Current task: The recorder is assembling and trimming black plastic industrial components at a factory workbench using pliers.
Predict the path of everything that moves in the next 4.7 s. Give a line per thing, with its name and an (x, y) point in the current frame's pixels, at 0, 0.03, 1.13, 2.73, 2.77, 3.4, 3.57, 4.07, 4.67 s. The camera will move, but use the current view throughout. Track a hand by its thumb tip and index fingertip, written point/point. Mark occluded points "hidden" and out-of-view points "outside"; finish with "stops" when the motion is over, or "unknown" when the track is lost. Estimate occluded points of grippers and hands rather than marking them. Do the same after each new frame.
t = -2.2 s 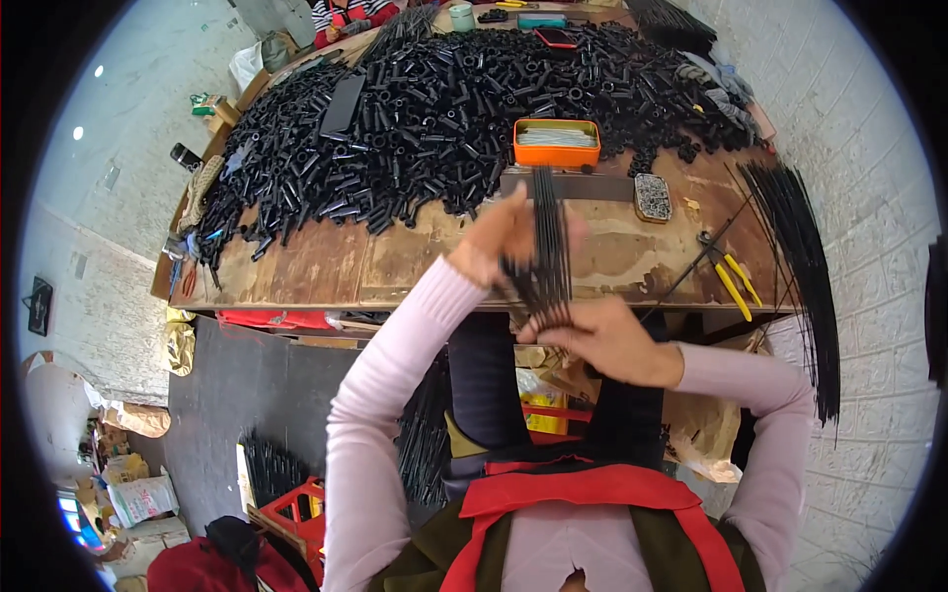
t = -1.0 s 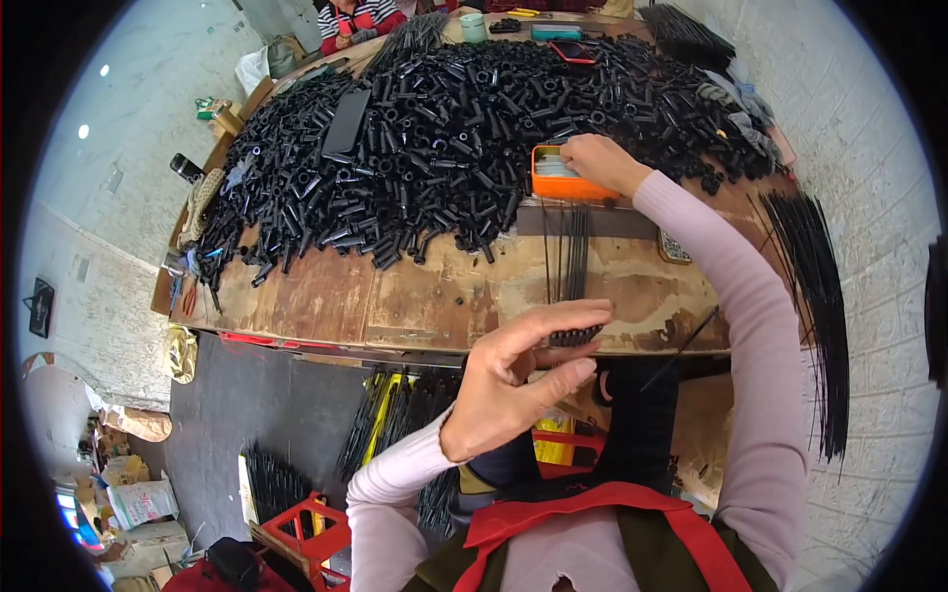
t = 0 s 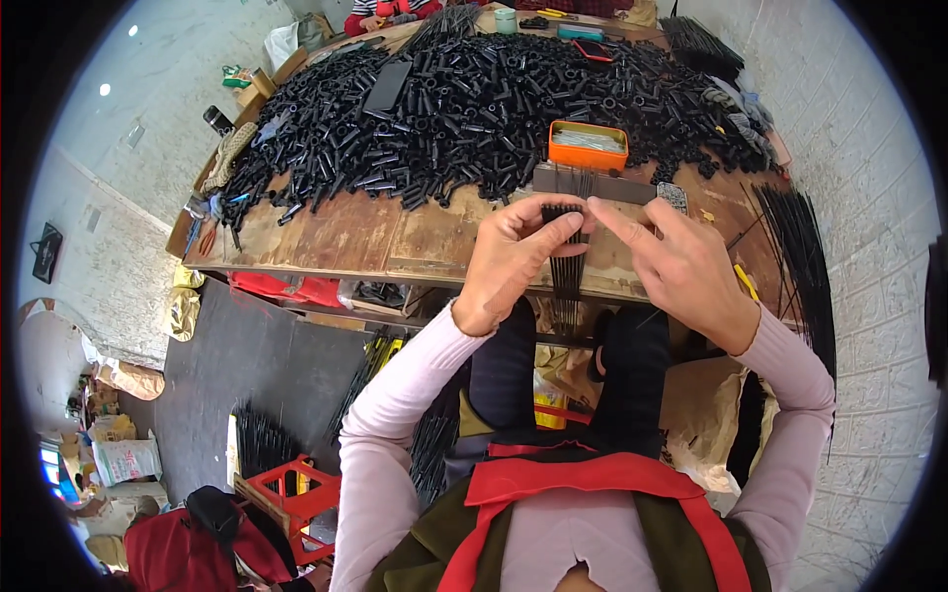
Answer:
thin silver wire: (590, 212) (589, 212) (580, 218) (605, 326) (605, 326) (604, 322) (606, 319) (612, 304) (618, 306)
left hand: (574, 217)/(586, 205) (573, 218)/(585, 206) (579, 235)/(588, 212) (563, 314)/(594, 257) (563, 314)/(594, 257) (567, 310)/(593, 256) stops
right hand: (648, 249)/(599, 206) (648, 249)/(598, 206) (633, 244)/(608, 214) (615, 186)/(602, 174) (616, 186)/(602, 174) (609, 180)/(599, 172) (604, 178)/(599, 173) (598, 175)/(594, 168) (588, 139)/(590, 139)

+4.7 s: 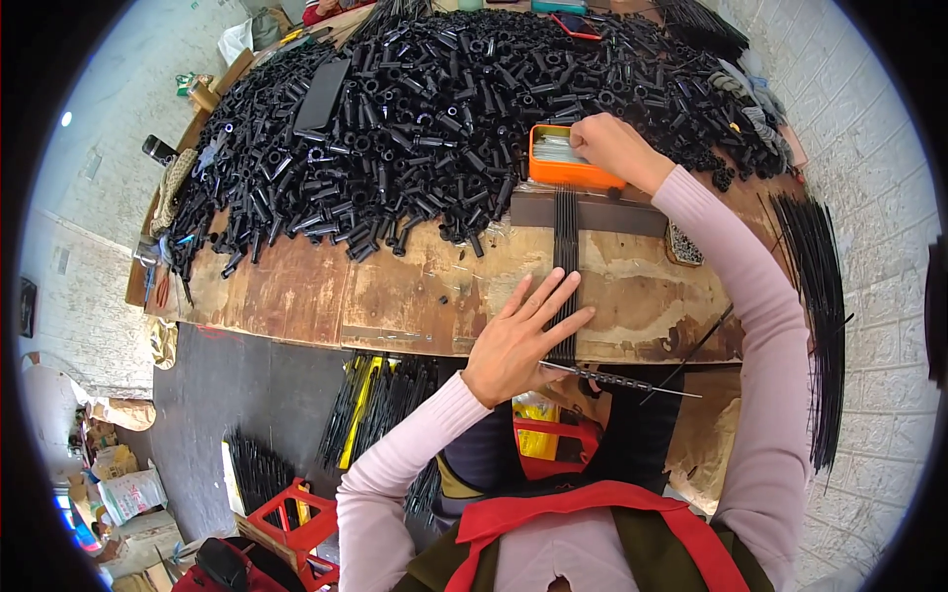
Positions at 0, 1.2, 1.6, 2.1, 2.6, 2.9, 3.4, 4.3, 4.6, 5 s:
bundle of black umbrella ribs: (564, 302) hidden (556, 355) (557, 356) (557, 356) (557, 356) (556, 339) (628, 488) (832, 465) (635, 438)
thin silver wire: (619, 380) hidden (564, 510) (568, 511) (575, 506) (579, 503) (569, 440) hidden hidden (588, 499)
right hand: (579, 143)/(580, 142) (604, 201)/(582, 190) (601, 201)/(580, 191) (592, 198)/(582, 191) (582, 194)/(578, 188) (589, 193)/(583, 186) (613, 351)/(575, 285) unknown

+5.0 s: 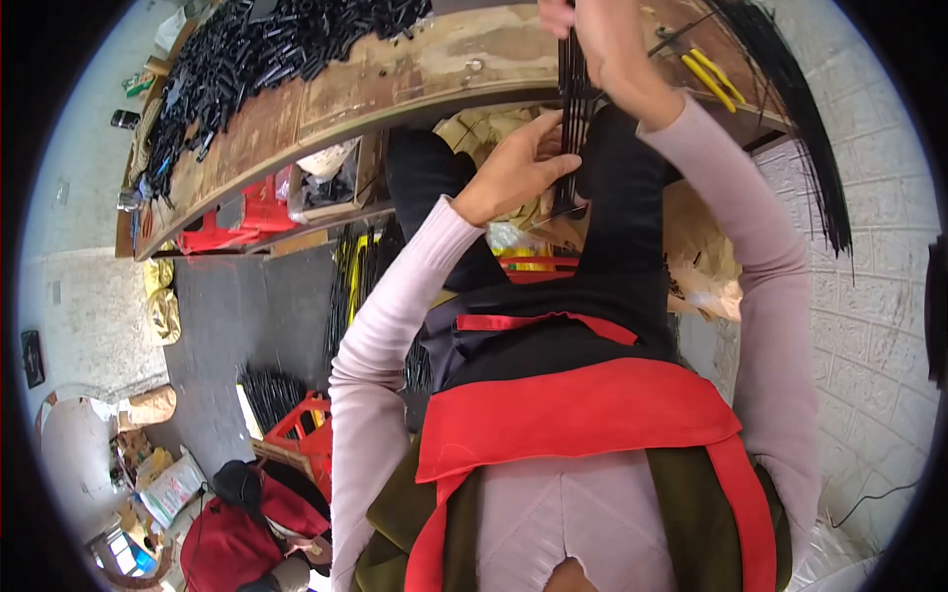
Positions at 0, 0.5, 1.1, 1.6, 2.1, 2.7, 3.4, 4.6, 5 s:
bundle of black umbrella ribs: (573, 96) (534, 132) (521, 130) (519, 122) (516, 128) (518, 129) (532, 228) (547, 293) (550, 292)
black plastic tube runner: hidden hidden hidden hidden (367, 43) (370, 35) (576, 62) (403, 187) (408, 185)
thin silver wire: (563, 213) hidden hidden hidden hidden hidden hidden (502, 167) (505, 163)
left hand: (579, 161)/(579, 122) (539, 275)/(547, 260) (413, 90)/(419, 92) outside (380, 39)/(370, 41) (386, 39)/(371, 34) (597, 82)/(610, 60) (427, 161)/(439, 158) (439, 159)/(451, 157)
right hand: outside (531, 157)/(519, 173) (512, 147)/(508, 140) (506, 146)/(503, 145) (505, 144)/(503, 149) (504, 136)/(503, 140) (508, 176)/(487, 176) (497, 215)/(495, 215) (498, 212)/(497, 210)

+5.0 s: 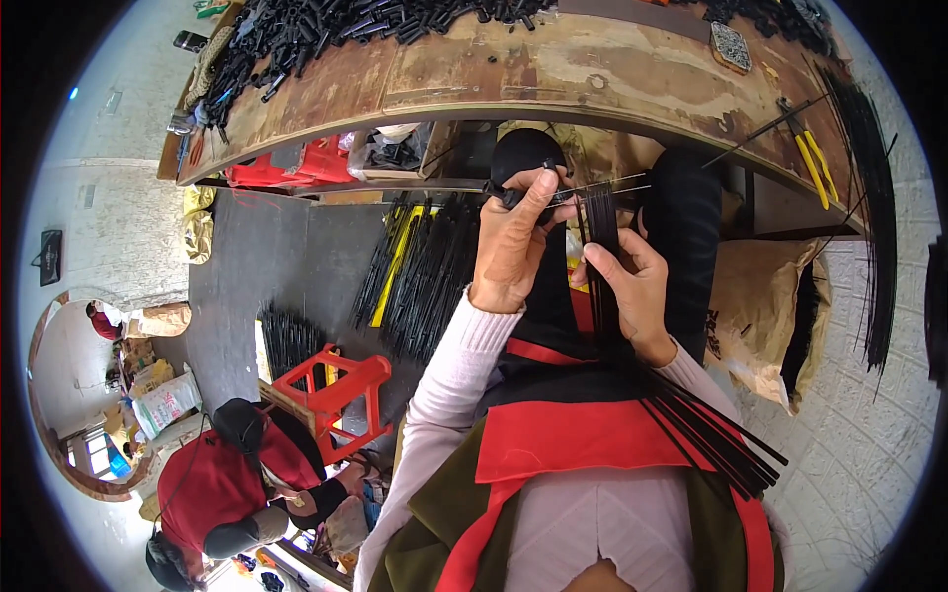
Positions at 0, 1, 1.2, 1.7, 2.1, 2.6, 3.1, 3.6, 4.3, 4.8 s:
black plastic tube runner: (504, 194) (509, 196) (507, 197) (500, 216) (501, 211) (506, 210) (519, 214) (521, 157) (560, 141) (568, 149)
small black plastic notch piece: (550, 167) (555, 171) (553, 172) (554, 183) (559, 181) (559, 186) (561, 187) (569, 183) hidden hidden
thin silver wire: (604, 182) (605, 181) (604, 181) (589, 186) (592, 186) (585, 188) (586, 189) (582, 191) hidden hidden
left hand: (545, 177)/(556, 177) (553, 184)/(554, 178) (550, 185)/(550, 181) (553, 209)/(552, 181) (556, 207)/(552, 183) (548, 207)/(558, 182) (548, 204)/(574, 198) (526, 124)/(552, 98) (566, 154)/(565, 136) (565, 161)/(570, 137)
right hand: (589, 248)/(586, 243) (587, 248)/(584, 240) (584, 249)/(581, 241) (577, 249)/(579, 249) (587, 235)/(582, 226) (586, 236)/(573, 228) (590, 236)/(574, 221) (591, 237)/(570, 211) (593, 232)/(575, 204) (597, 229)/(575, 208)

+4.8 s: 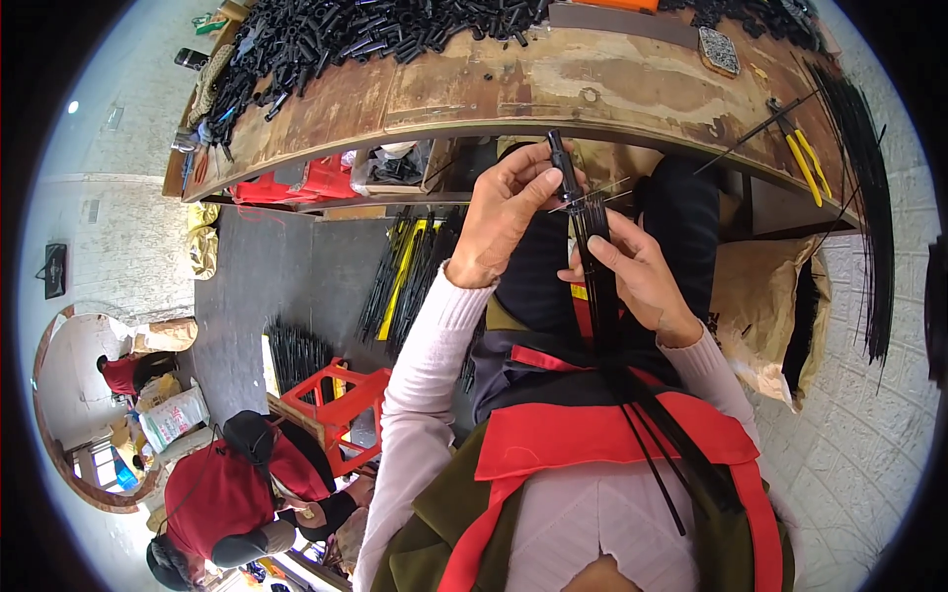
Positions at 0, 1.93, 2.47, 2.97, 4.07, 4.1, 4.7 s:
bundle of black umbrella ribs: (610, 355) (544, 230) (536, 226) (538, 219) (539, 230) (538, 230) (548, 194)
black plastic tube runner: (563, 163) (531, 153) (517, 154) (516, 153) (528, 162) (528, 162) (559, 126)
left hand: (560, 175)/(565, 152) (550, 214)/(542, 170) (540, 204)/(539, 165) (538, 199)/(536, 163) (535, 217)/(544, 169) (535, 216)/(545, 170) (534, 178)/(560, 163)
right hand: (593, 239)/(572, 220) (567, 238)/(561, 220) (562, 225)/(557, 216) (566, 219)/(563, 216) (570, 238)/(566, 231) (570, 238)/(567, 231) (579, 219)/(576, 206)

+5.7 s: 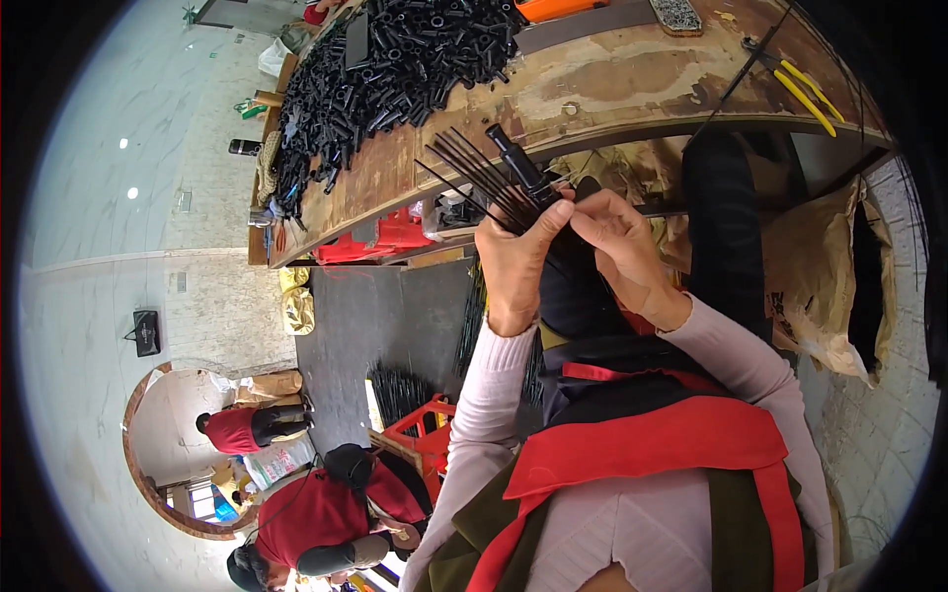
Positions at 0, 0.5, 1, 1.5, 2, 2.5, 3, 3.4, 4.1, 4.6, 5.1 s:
bundle of black umbrella ribs: (511, 207) (516, 212) (510, 214) (511, 232) (550, 215) (562, 198) (556, 209) (557, 224) (566, 228) (559, 219) (556, 214)
yellow-handled pliers: (792, 86) (792, 86) (792, 86) (792, 86) (784, 62) (825, 112) (720, 242) (641, 255) (630, 250) (616, 229) (621, 226)
black plastic tube runner: (518, 161) (523, 164) (520, 172) (522, 201) (560, 177) (576, 171) (568, 180) (571, 195) (583, 198) (574, 188) (571, 184)
left hand: (567, 203)/(556, 188) (573, 204)/(564, 191) (563, 216)/(566, 203) (562, 223)/(571, 217) (602, 220)/(615, 223) (610, 212)/(627, 217) (613, 219)/(613, 204) (609, 251)/(631, 227) (622, 258)/(639, 217) (603, 240)/(632, 209) (600, 239)/(633, 203)
right hand: (575, 222)/(575, 216) (579, 214)/(578, 212) (575, 227)/(557, 221) (570, 241)/(542, 233) (796, 113)/(802, 88) (821, 125)/(832, 126) (730, 246)/(719, 262) (673, 273)/(655, 242) (674, 279)/(675, 233) (690, 255)/(684, 210) (696, 258)/(692, 221)

